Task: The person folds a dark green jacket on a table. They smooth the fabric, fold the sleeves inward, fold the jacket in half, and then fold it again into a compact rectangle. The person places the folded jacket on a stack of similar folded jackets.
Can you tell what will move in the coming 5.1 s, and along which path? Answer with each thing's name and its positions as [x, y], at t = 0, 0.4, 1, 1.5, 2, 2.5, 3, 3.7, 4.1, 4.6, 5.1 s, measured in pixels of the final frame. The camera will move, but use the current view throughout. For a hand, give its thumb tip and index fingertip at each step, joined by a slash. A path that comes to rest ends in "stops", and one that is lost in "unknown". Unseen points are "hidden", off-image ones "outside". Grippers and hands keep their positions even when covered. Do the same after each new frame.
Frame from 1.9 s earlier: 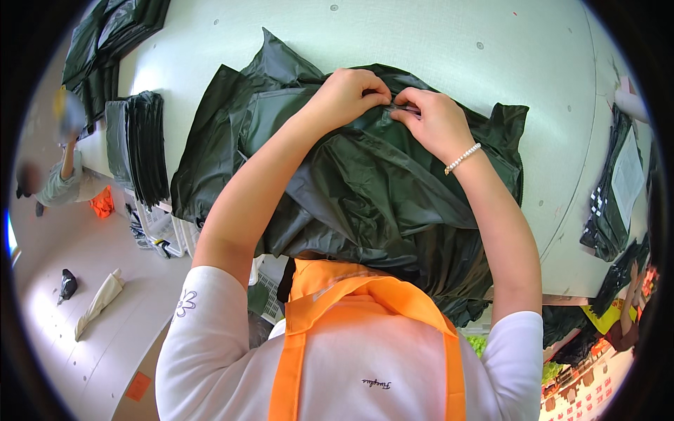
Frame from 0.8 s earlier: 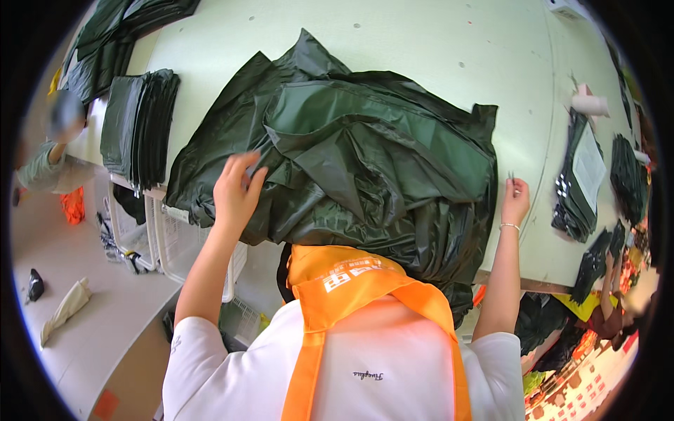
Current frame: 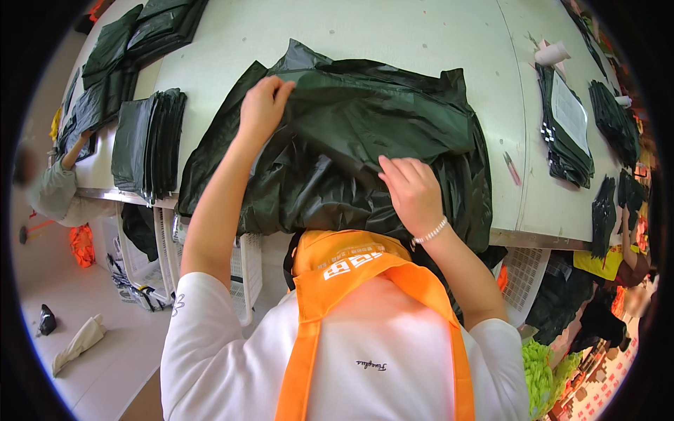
dark green jacket: [342, 158] [342, 149] [335, 145] [337, 144] [338, 152] [338, 149] [331, 147] [344, 147] [346, 146] [348, 142] [351, 136]
left hand: [292, 85]/[281, 92] [372, 181]/[374, 165] [281, 136]/[261, 134] [356, 144]/[370, 122] [368, 130]/[368, 129] [355, 167]/[358, 158] [356, 158]/[360, 145] [355, 119]/[356, 113] [359, 110]/[364, 99] [346, 73]/[343, 67] [340, 55]/[343, 50]
right hand: [383, 184]/[382, 171] [443, 169]/[452, 163] [440, 151]/[444, 148] [378, 161]/[369, 146] [376, 165]/[380, 156] [368, 162]/[369, 147] [371, 138]/[375, 126] [374, 125]/[377, 120] [372, 111]/[375, 106] [376, 90]/[381, 90] [374, 86]/[384, 92]

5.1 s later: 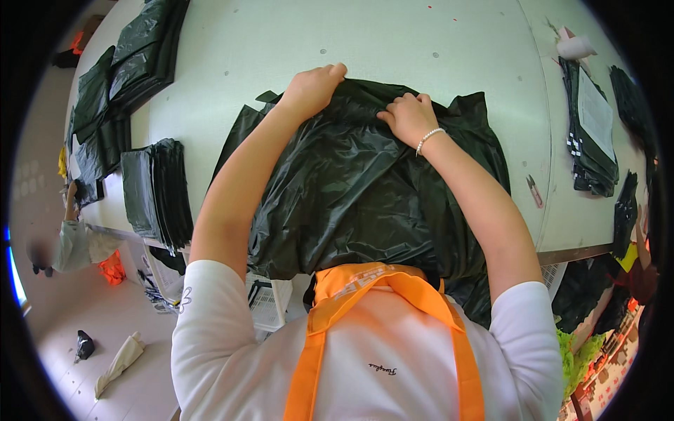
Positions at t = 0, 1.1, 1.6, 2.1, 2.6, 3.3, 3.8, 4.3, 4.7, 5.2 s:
dark green jacket: [360, 179] [362, 176] [358, 176] [364, 179] [362, 179] [358, 191] [343, 237] [343, 252] [344, 250] [353, 255]
pink thread snips: [534, 191] [534, 191] [534, 191] [534, 191] [534, 191] [535, 183] [320, 277] [232, 317] [233, 313] [259, 297]
left hand: [336, 85]/[338, 78] [430, 126]/[426, 107] [446, 110]/[429, 108] [431, 105]/[425, 107] [310, 99]/[297, 96] [264, 147]/[268, 141] [278, 207]/[280, 189] [269, 223]/[280, 205] [270, 221]/[284, 206] [295, 216]/[277, 223]
right hand: [380, 116]/[392, 118] [449, 108]/[446, 102] [447, 110]/[449, 108] [442, 113]/[444, 107] [451, 112]/[456, 111] [535, 178]/[538, 176] [341, 209]/[336, 188] [301, 206]/[281, 203] [305, 206]/[284, 205] [297, 220]/[292, 197]

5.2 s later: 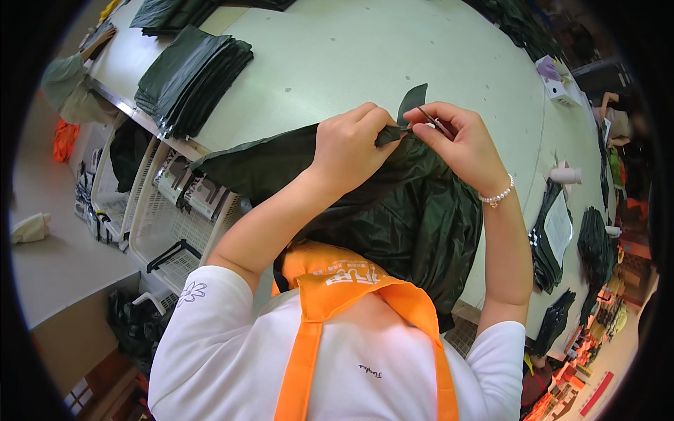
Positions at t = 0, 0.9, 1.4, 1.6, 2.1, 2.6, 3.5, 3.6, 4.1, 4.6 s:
dark green jacket: [384, 205] [389, 213] [392, 202] [398, 189] [409, 201] [396, 206] [350, 338] [357, 370] [353, 414] [466, 316]
pink thread snips: [436, 124] [438, 134] [485, 122] [519, 182] [505, 207] [517, 271] stops
left hand: [395, 135]/[388, 127] [391, 140]/[393, 139] [383, 126]/[380, 127] [356, 91]/[338, 50] [441, 204]/[431, 188] [427, 189]/[400, 168] outside outside [310, 394]/[307, 369] unknown
right hand: [414, 130]/[413, 119] [432, 135]/[444, 137] [470, 120]/[474, 124] [508, 179]/[509, 182] [488, 200]/[487, 197] [487, 241]/[490, 237] [373, 279]/[379, 272] [414, 331]/[421, 326] outside unknown

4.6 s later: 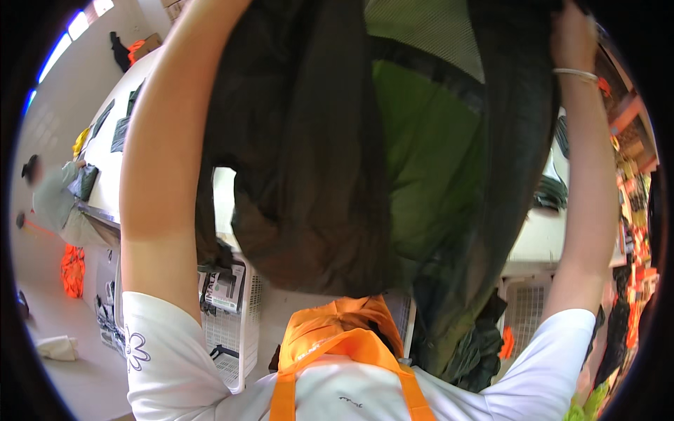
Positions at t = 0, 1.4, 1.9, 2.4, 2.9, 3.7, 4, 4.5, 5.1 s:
dark green jacket: [379, 147] [343, 170] [367, 161] [349, 171] [351, 178] [350, 182] [352, 182] [349, 188] [350, 189]
left hand: outside [320, 208]/[324, 209] [289, 187]/[295, 186] [350, 207]/[352, 217] [362, 215]/[362, 220] [367, 217]/[366, 220] [368, 218]/[368, 222] [353, 220]/[356, 226] [350, 234]/[346, 242]

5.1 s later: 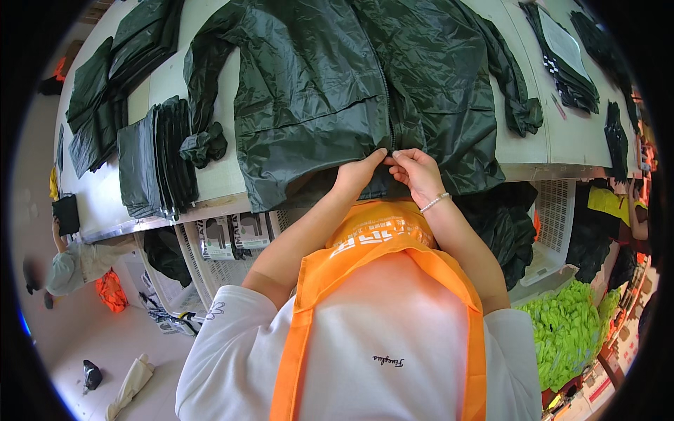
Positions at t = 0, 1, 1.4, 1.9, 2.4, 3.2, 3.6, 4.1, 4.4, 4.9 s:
dark green jacket: [366, 89] [354, 98] [356, 105] [362, 82] [357, 81] [352, 73] [357, 84] [356, 80] [356, 79] [361, 75]
left hand: [384, 150]/[378, 156] [388, 237]/[368, 229] [376, 245]/[369, 257] [309, 122]/[287, 98] [329, 17]/[312, 30] [332, 7]/[330, 15] [339, 35]/[327, 34] [355, 64]/[355, 81] [348, 65]/[351, 73] [330, 66]/[343, 74]
right hand: [396, 152]/[396, 155] [351, 1]/[350, 2] outside [514, 34]/[515, 36] [340, 17]/[339, 15] [340, 16]/[339, 14] [357, 57]/[361, 55] [360, 76]/[362, 76] [358, 73]/[362, 77] [348, 76]/[353, 80]

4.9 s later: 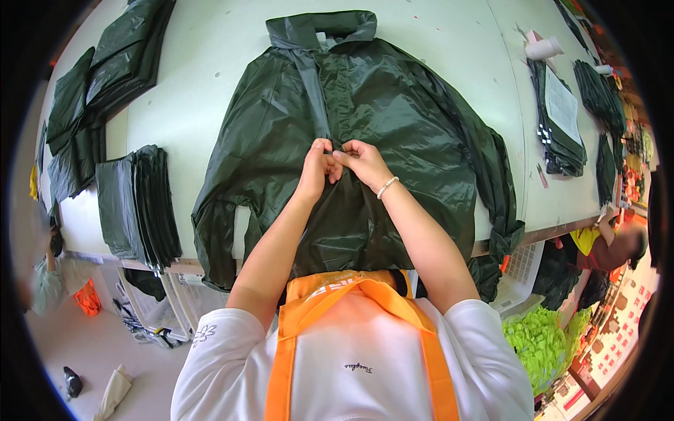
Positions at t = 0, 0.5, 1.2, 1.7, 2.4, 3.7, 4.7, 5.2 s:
dark green jacket: [348, 142] [345, 160] [360, 158] [361, 153] [362, 154] [350, 142] [357, 143] [353, 137]
pink thread snips: [542, 175] [542, 175] [542, 175] [542, 175] [542, 175] [542, 175] [533, 161] [551, 155]
left hand: [317, 141]/[330, 151] [274, 213]/[255, 190] [363, 164]/[343, 167] [366, 166]/[360, 174] [321, 195]/[302, 172] [369, 235]/[371, 239] [380, 255]/[379, 266] [179, 227]/[181, 233]
right hand: [334, 152]/[339, 155] [412, 198]/[427, 176] [379, 167]/[387, 161] [377, 171]/[376, 163] [360, 163]/[366, 166] [389, 239]/[385, 231] [530, 158]/[533, 153] [548, 162]/[541, 156]

